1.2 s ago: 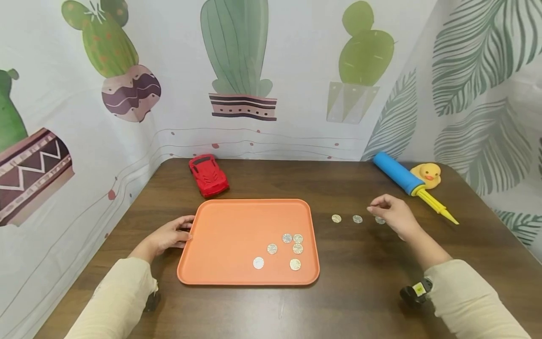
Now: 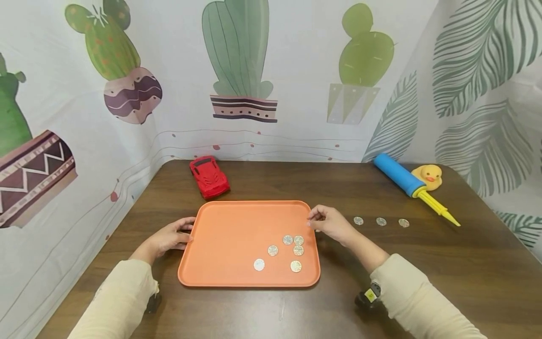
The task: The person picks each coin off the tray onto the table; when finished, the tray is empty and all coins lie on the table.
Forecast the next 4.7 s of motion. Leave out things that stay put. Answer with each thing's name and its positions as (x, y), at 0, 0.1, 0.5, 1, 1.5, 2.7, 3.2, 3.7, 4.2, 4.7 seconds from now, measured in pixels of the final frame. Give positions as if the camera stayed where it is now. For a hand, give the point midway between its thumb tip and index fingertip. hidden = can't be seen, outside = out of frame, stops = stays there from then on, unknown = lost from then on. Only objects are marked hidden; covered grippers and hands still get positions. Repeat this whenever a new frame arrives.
silver coin: (288, 240) (288, 240) (288, 240) (288, 240) (287, 240) (290, 233) (310, 233) (331, 234) (340, 239) (340, 239)
right hand: (309, 223) (306, 225) (294, 230) (288, 238) (289, 241) (293, 232) (313, 232) (333, 233) (342, 238) (343, 238)

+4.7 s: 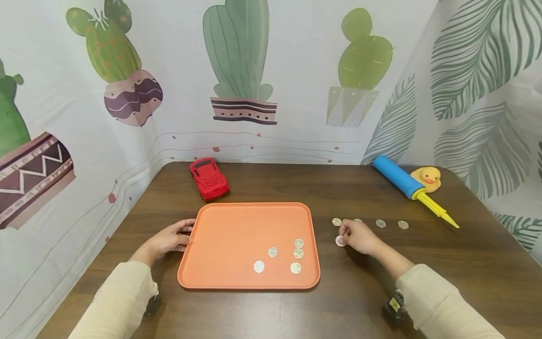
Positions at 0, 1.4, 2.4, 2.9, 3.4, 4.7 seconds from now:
pale gold coin: (299, 243) (299, 243) (299, 243) (299, 243) (298, 243) (314, 236)
right hand: (343, 240) (327, 234) (301, 242) (299, 245) (299, 243) (316, 236)

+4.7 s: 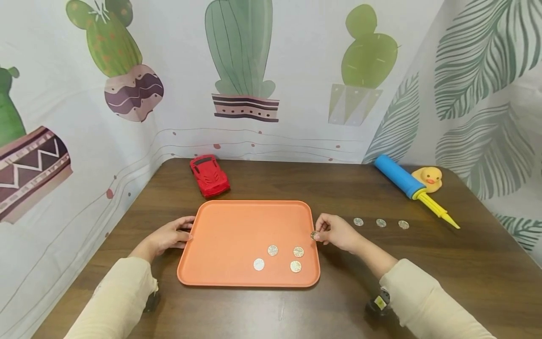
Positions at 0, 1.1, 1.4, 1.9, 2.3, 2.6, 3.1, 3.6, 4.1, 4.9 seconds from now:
pale gold coin: (315, 235) (361, 237) (364, 241) stops
right hand: (317, 235) (364, 238) (367, 240) (367, 239) (367, 239) (366, 233) (345, 231) (321, 233) (303, 244) (300, 253)

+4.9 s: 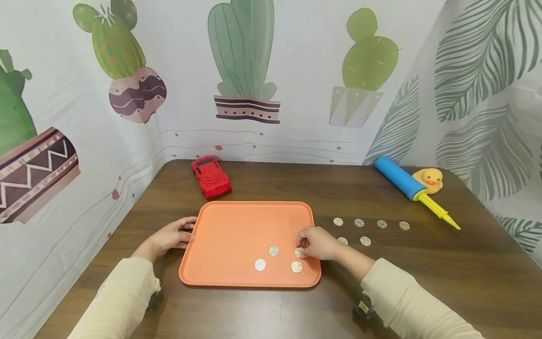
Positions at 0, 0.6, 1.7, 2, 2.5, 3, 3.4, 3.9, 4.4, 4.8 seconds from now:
pale gold coin: (299, 252) (299, 251) (328, 246) (343, 242) (372, 243) (386, 242) stops
right hand: (301, 253) (302, 251) (330, 245) (347, 244) (375, 242) (390, 242) (390, 239) (393, 241) (386, 235) (362, 230)

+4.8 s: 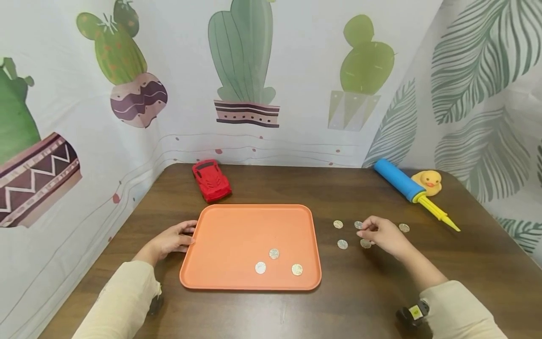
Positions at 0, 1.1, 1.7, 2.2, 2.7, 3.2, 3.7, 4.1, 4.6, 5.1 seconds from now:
silver coin: (274, 253) (274, 253) (274, 253) (274, 253) (274, 252) (275, 252) (293, 246) (314, 239) (345, 237) (372, 230)
right hand: (361, 232) (297, 241) (277, 251) (276, 253) (275, 253) (276, 252) (295, 246) (316, 239) (347, 235) (377, 229)

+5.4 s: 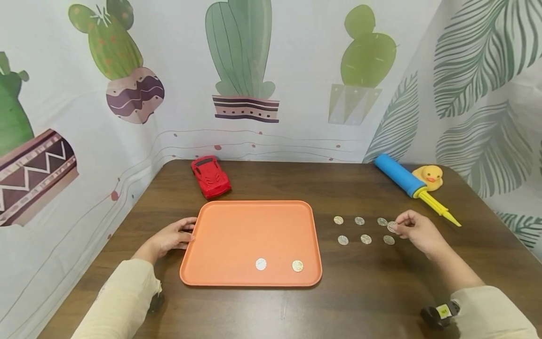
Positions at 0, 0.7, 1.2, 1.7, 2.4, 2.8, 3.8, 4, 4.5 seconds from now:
silver coin: (392, 227) (412, 240) (414, 244) stops
right hand: (396, 226) (416, 239) (419, 245) (419, 245) (397, 231) (364, 231) (299, 260) (296, 266) (299, 269)

